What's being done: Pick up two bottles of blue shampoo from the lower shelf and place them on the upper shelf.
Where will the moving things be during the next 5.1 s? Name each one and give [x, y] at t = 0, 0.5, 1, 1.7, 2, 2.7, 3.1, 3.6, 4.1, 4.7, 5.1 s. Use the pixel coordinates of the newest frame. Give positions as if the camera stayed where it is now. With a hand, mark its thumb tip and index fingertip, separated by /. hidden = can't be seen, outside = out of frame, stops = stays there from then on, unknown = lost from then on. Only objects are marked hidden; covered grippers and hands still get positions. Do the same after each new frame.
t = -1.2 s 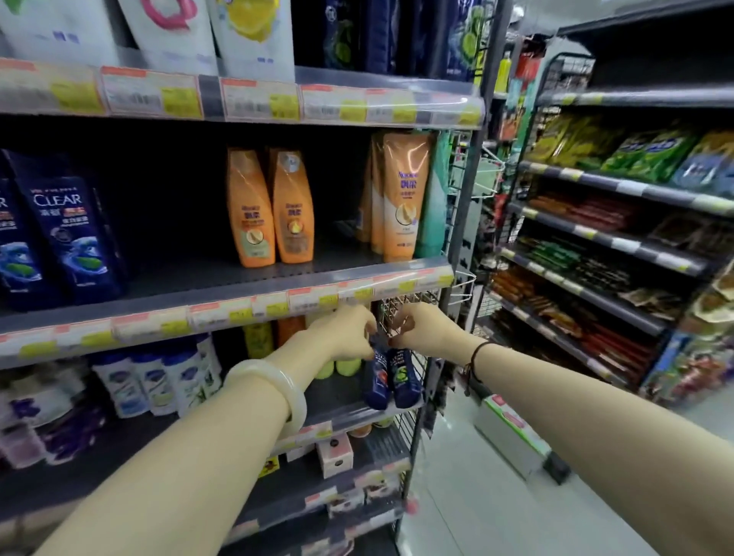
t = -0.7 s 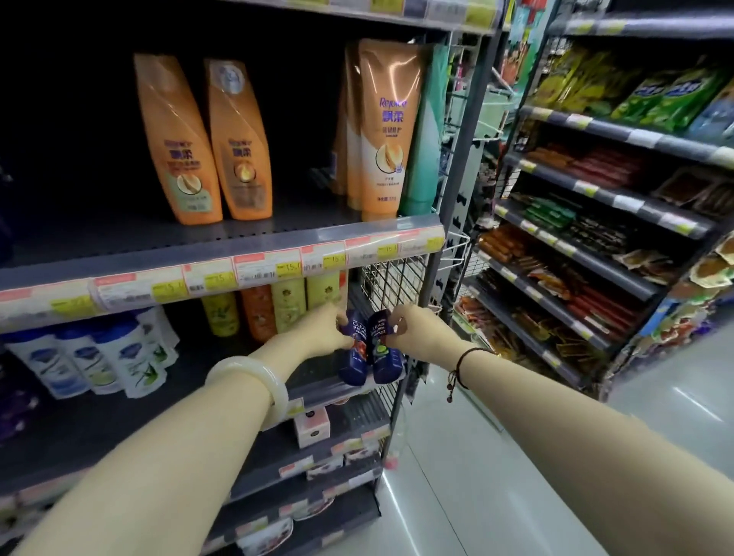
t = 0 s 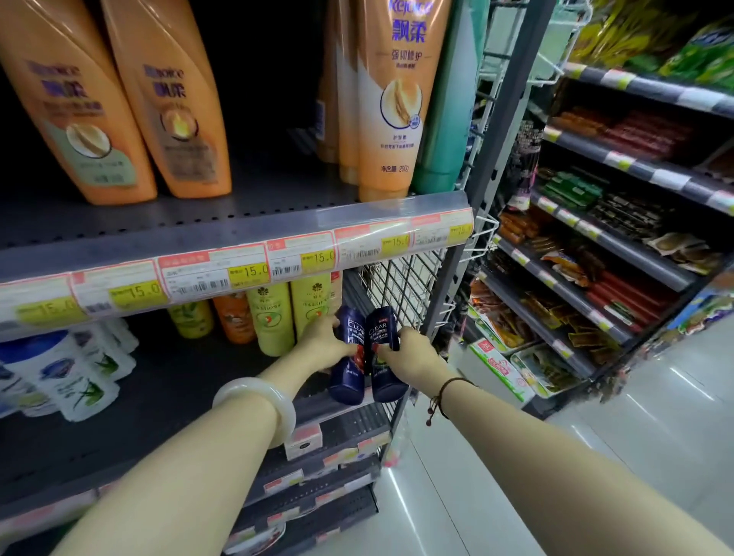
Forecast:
dark blue Clear shampoo bottle with red graphic: [349, 355] [349, 353] [337, 372] [209, 420] [58, 396] hidden hidden hidden hidden outside outside
dark blue Clear shampoo bottle with green lime graphic: [385, 354] [384, 355] [379, 373] [286, 408] [193, 374] hidden hidden outside outside outside outside
left hand: [360, 351]/[341, 323] [359, 359]/[347, 334] [341, 386]/[336, 344] [219, 435]/[233, 356] [91, 411]/[109, 313] unknown
right hand: [377, 345]/[392, 349] [378, 350]/[388, 355] [376, 383]/[375, 368] [298, 426]/[284, 362] [219, 401]/[198, 308] outside unknown

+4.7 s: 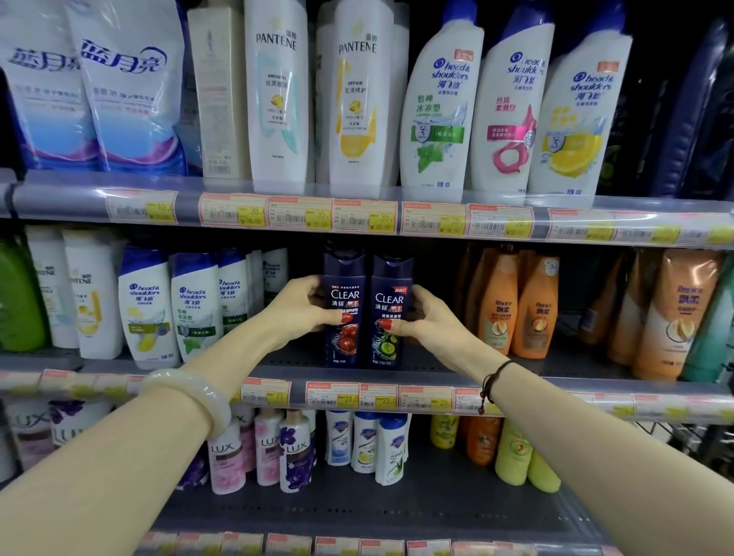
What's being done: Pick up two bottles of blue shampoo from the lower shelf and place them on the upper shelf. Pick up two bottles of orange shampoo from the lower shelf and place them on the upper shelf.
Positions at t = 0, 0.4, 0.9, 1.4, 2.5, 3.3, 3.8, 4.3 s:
left hand: [345, 317]/[347, 288] [342, 330]/[331, 314] [350, 352]/[340, 284] [354, 342]/[338, 285] [433, 354]/[423, 328] [506, 341]/[480, 308] [494, 333]/[478, 306] [497, 335]/[480, 308]
right hand: [383, 326]/[389, 294] [384, 329]/[390, 309] [374, 351]/[377, 312] [372, 347]/[374, 310] [487, 353]/[494, 335] [533, 338]/[544, 304] [525, 331]/[528, 300] [527, 332]/[528, 311]

